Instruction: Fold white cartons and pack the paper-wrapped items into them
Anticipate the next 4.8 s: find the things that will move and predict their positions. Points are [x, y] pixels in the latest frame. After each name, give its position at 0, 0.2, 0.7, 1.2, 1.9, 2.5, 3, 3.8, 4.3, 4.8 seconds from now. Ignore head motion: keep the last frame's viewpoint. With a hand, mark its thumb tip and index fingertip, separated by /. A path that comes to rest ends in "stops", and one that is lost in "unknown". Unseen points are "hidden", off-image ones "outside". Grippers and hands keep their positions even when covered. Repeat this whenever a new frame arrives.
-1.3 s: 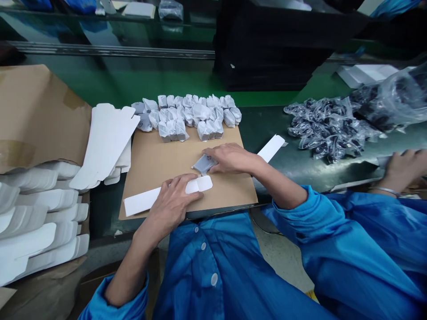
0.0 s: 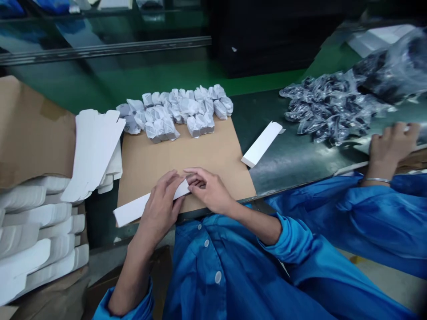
white folded carton: [152, 202] [179, 186] [245, 136] [261, 140] stops
white carton blank: [97, 156] [97, 156] [97, 156] [92, 151] [116, 199] [131, 207] [192, 193] [179, 183] [178, 202] [169, 206]
left hand: [181, 196]/[181, 179] [178, 199]/[168, 175] [134, 182]/[121, 163] [99, 175]/[97, 168] [156, 193]/[159, 175] [94, 234]/[98, 220] [135, 208]/[141, 193] [140, 191]/[137, 184] [189, 182]/[166, 163] [184, 196]/[172, 175]
right hand: [186, 190]/[177, 174] [203, 164]/[192, 154] [227, 152]/[226, 144] [166, 196]/[161, 179] [164, 187]/[155, 171] [169, 207]/[144, 187] [188, 201]/[177, 170] [190, 177]/[178, 167] [182, 199]/[175, 172] [182, 182]/[170, 181]

